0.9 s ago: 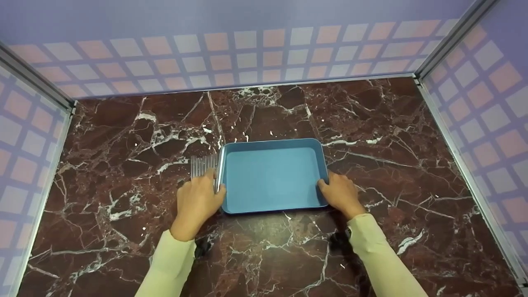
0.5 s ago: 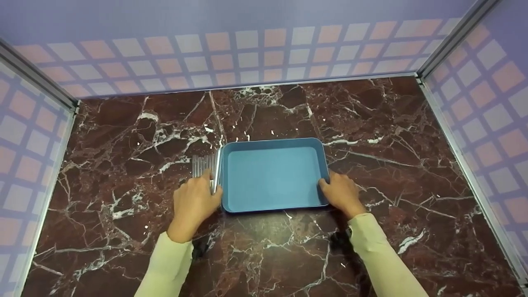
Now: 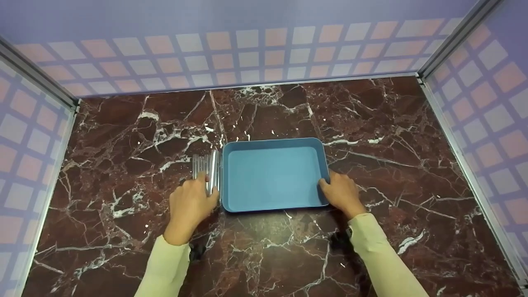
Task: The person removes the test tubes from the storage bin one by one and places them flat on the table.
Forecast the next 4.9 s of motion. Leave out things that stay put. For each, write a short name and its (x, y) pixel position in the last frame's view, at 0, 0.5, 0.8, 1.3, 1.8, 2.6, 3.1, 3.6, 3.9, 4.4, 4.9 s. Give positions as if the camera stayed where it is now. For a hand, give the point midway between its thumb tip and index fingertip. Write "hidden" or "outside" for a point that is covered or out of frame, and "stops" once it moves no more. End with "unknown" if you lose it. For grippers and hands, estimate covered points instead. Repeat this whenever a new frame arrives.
clear glass test tube: (212, 172) (208, 172) (206, 174) (197, 176) (194, 178) (192, 178) (189, 179) stops
left hand: (209, 181) (205, 181) (202, 183) (194, 185) (192, 185) (189, 184) (187, 183) stops

